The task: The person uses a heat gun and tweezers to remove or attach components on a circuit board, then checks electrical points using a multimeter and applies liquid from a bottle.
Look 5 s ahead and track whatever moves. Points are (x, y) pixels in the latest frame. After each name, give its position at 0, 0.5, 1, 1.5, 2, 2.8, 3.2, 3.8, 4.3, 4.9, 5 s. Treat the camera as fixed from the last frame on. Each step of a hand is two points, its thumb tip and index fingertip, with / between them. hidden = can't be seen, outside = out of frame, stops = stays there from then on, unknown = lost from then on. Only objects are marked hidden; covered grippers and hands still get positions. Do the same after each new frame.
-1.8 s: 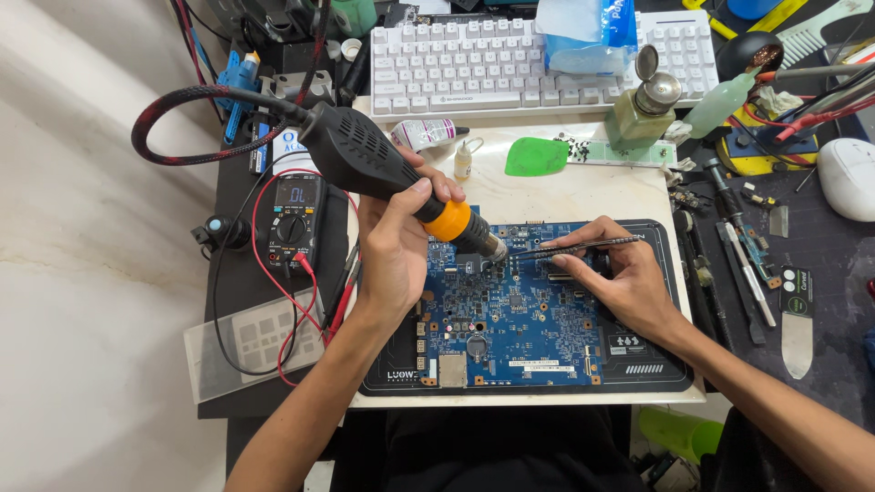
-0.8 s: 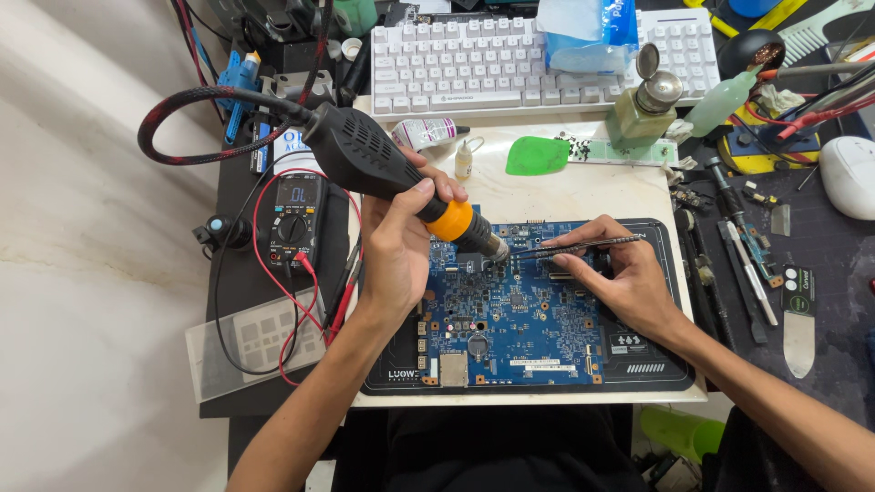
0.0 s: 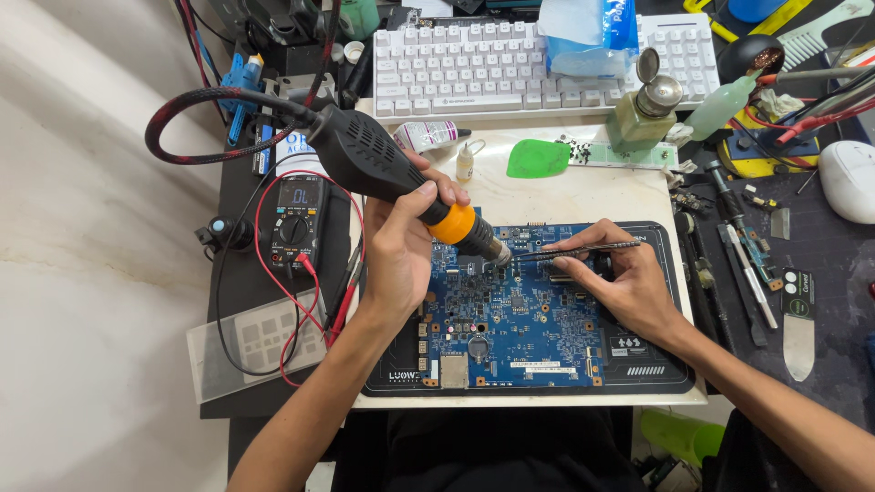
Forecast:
black and orange heat gun: (395, 176) (388, 173) (393, 176) (393, 172) (403, 176) stops
metal tweezers: (580, 250) (579, 250) (582, 247) (592, 241) (592, 238) (593, 238) (593, 238) (593, 239) (583, 246) stops
left hand: (426, 188)/(425, 164) (423, 188)/(421, 161) (426, 189)/(424, 164) (429, 188)/(426, 162) (437, 192)/(436, 166) (446, 190)/(441, 164) stops
right hand: (563, 270)/(563, 253) (565, 270)/(563, 253) (564, 265)/(565, 251) (574, 257)/(578, 239) (576, 253)/(581, 236) (578, 253)/(582, 237) (577, 253)/(582, 237) (577, 254)/(581, 237) (567, 263)/(567, 246) stops

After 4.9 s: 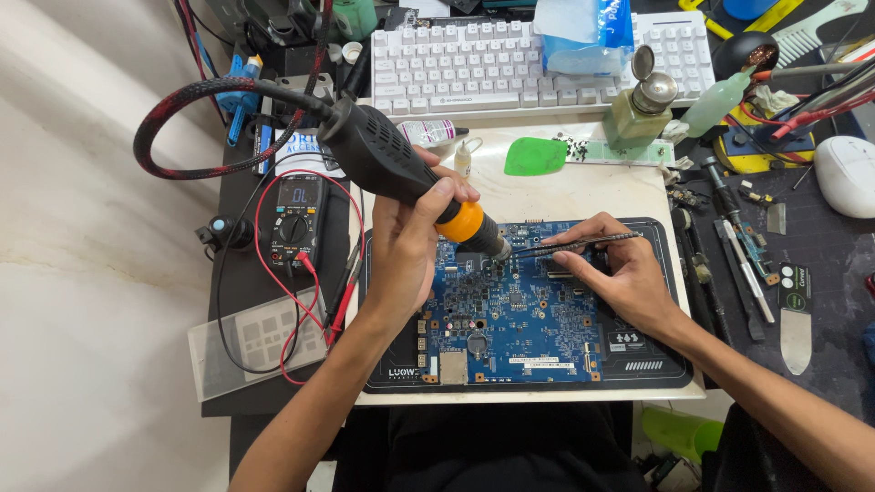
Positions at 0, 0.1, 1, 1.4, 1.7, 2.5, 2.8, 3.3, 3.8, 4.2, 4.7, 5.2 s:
metal tweezers: (578, 243) (578, 243) (580, 245) (579, 245) (576, 245) (577, 245) (578, 244) (590, 237) (705, 193) (736, 203) (735, 203) (749, 199)
right hand: (562, 262)/(561, 245) (561, 262)/(561, 245) (560, 263)/(560, 247) (561, 265)/(558, 248) (560, 264)/(559, 250) (561, 264)/(559, 248) (563, 262)/(563, 246) (573, 252)/(575, 237) (688, 210)/(691, 196) (714, 220)/(716, 206) (716, 220)/(717, 207) (723, 215)/(730, 198)

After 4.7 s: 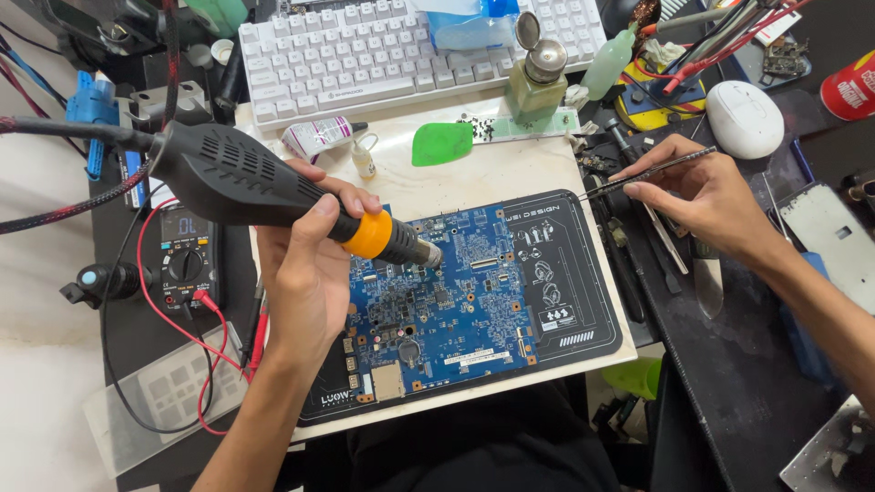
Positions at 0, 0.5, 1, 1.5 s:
black and orange heat gun: (284, 195) (280, 199) (268, 206) (275, 206)
metal tweezers: (649, 172) (661, 168) (518, 235) (501, 242)
left hand: (329, 203)/(321, 171) (325, 205)/(313, 174) (316, 213)/(306, 184) (322, 216)/(314, 186)
right hand: (634, 192)/(634, 178) (640, 187)/(643, 169) (503, 257)/(501, 235) (486, 263)/(485, 243)

